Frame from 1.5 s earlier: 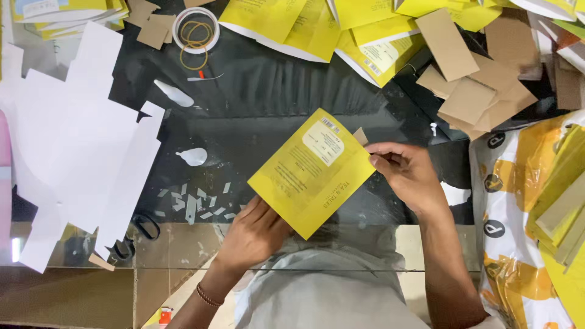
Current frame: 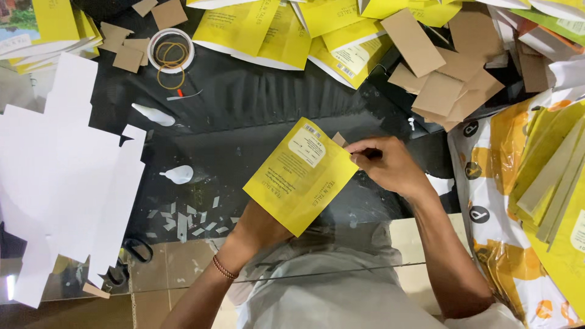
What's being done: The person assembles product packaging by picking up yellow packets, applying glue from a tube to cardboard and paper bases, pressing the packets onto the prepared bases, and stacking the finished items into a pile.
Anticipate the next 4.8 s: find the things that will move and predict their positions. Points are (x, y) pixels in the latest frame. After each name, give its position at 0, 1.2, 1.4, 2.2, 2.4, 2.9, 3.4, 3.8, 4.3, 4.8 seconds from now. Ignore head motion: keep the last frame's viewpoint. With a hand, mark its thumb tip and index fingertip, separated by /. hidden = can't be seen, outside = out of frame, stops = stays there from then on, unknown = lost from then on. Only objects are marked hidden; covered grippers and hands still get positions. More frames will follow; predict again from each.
yellow paper packet sleeve: (301, 176) (304, 180) (307, 179) (347, 177) (297, 115) outside outside hidden hidden hidden
long brown cardboard strip: (339, 140) hidden hidden (230, 213) stops
left hand: (305, 206)/(305, 200) (289, 225)/(293, 213) (245, 246)/(270, 211) (301, 197)/(305, 188) (266, 147)/(266, 137) outside outside (388, 179)/(410, 152) (314, 214)/(330, 186) (357, 248)/(370, 213)
right hand: (352, 156)/(343, 149) (355, 156)/(349, 153) (359, 153)/(351, 152) (445, 157)/(446, 139) (504, 199)/(505, 183) (530, 211)/(540, 195) unknown

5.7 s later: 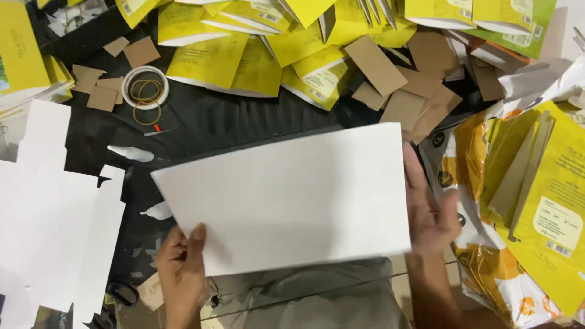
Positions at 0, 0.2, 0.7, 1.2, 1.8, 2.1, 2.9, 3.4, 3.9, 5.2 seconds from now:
yellow printed packet sheet with white inside: (288, 201) (292, 191) (283, 189) (288, 184) (302, 198) (295, 200) (294, 194) (297, 186) stops
long brown cardboard strip: (152, 291) (152, 291) (152, 291) (152, 291) (152, 291) (210, 251) (303, 209) (318, 188) stops
left hand: (200, 231)/(201, 249) (212, 227)/(207, 250) (240, 218)/(237, 234) (238, 209)/(240, 209) (217, 192)/(201, 179) (211, 263)/(193, 244) (292, 211)/(283, 179) (315, 189)/(311, 167) (315, 195)/(318, 182) (319, 216)/(317, 205)
right hand: (457, 190)/(407, 146) (421, 189)/(417, 215) (326, 184)/(333, 145) (328, 179)/(330, 145) (331, 189)/(342, 154) (329, 198)/(346, 153) (340, 211)/(333, 177) (336, 210)/(329, 177) stops

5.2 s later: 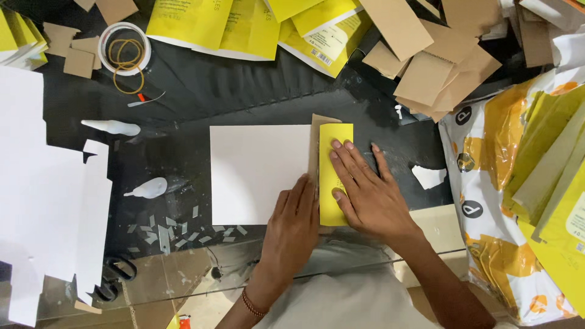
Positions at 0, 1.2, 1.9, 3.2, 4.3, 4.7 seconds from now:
small white glue bottle: (149, 188) (149, 188) (149, 188) (249, 195) (291, 207) (289, 200)
left hand: (316, 202)/(315, 189) (288, 205)/(288, 187) (99, 238)/(70, 238) (247, 203)/(250, 185) (303, 206)/(304, 200) (300, 200)/(301, 193)
right hand: (336, 190)/(331, 153) (327, 191)/(325, 148) (328, 205)/(324, 147) (326, 198)/(320, 165) (333, 200)/(325, 168) (333, 200)/(325, 168)

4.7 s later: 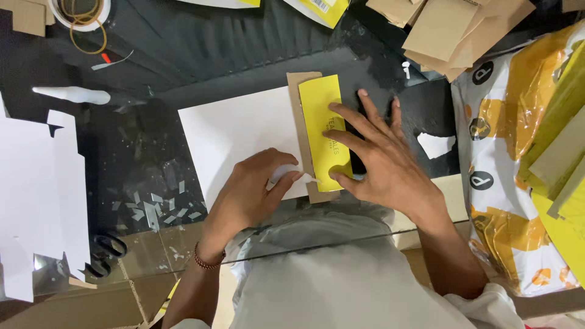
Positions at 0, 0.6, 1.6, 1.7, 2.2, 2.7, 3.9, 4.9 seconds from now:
yellow printed packet sheet with white inside: (267, 146) (269, 146) (274, 145) (274, 147) (274, 148) (274, 149) (253, 195) (263, 213)
small white glue bottle: (285, 174) (279, 148) (266, 89) (265, 85) (276, 121) (207, 143) (113, 173) (113, 173)
left hand: (297, 174)/(298, 165) (292, 147)/(289, 139) (280, 88)/(275, 79) (279, 84)/(275, 76) (287, 119)/(283, 109) (206, 153)/(200, 132) (193, 237)/(192, 262) (285, 259)/(241, 212)
right hand: (334, 172)/(325, 137) (336, 174)/(325, 137) (338, 174)/(328, 138) (338, 175)/(328, 138) (339, 174)/(329, 137) (338, 175)/(329, 141) (315, 209)/(292, 163) (302, 233)/(286, 187)

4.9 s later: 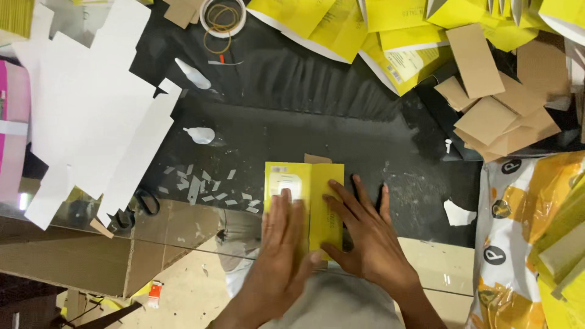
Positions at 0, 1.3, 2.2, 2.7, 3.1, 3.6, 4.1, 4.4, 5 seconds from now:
long brown cardboard strip: (317, 159) (317, 159) (317, 159) (317, 159) (317, 159) (317, 159) (317, 159) (317, 159) (332, 158)
left hand: (316, 252)/(294, 198) (308, 211)/(311, 184) (308, 209)/(309, 183) (308, 216)/(309, 190) (306, 247)/(315, 222) (314, 225)/(316, 201) (319, 185)/(319, 164) (301, 182)/(302, 156) (288, 266)/(286, 276)
right hand: (324, 246)/(325, 199) (325, 241)/(323, 197) (324, 238)/(323, 196) (325, 228)/(323, 198) (326, 224)/(326, 199) (327, 223)/(327, 200) (327, 224)/(327, 196) (330, 217)/(331, 193) (347, 179)/(342, 160)

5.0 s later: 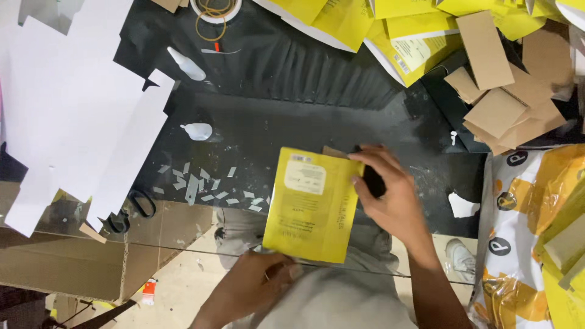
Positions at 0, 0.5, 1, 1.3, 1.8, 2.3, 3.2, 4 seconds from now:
yellow printed packet sheet with white inside: (314, 205) (328, 158) (335, 147) (334, 144) (323, 146) (328, 149) (342, 184) outside
long brown cardboard strip: (335, 153) (392, 138) (412, 132) (411, 131) (402, 137) (407, 139) (408, 175) (318, 149)
left hand: (297, 266)/(293, 276) (283, 213)/(285, 201) (270, 186)/(282, 171) (277, 182)/(281, 164) (296, 178)/(270, 163) (281, 181)/(274, 161) (274, 183)/(295, 168) (283, 192)/(291, 190)
right hand: (356, 176)/(351, 156) (398, 173)/(402, 163) (408, 167)/(419, 156) (405, 168)/(416, 150) (367, 171)/(373, 170) (387, 168)/(382, 175) (435, 214)/(439, 203) outside

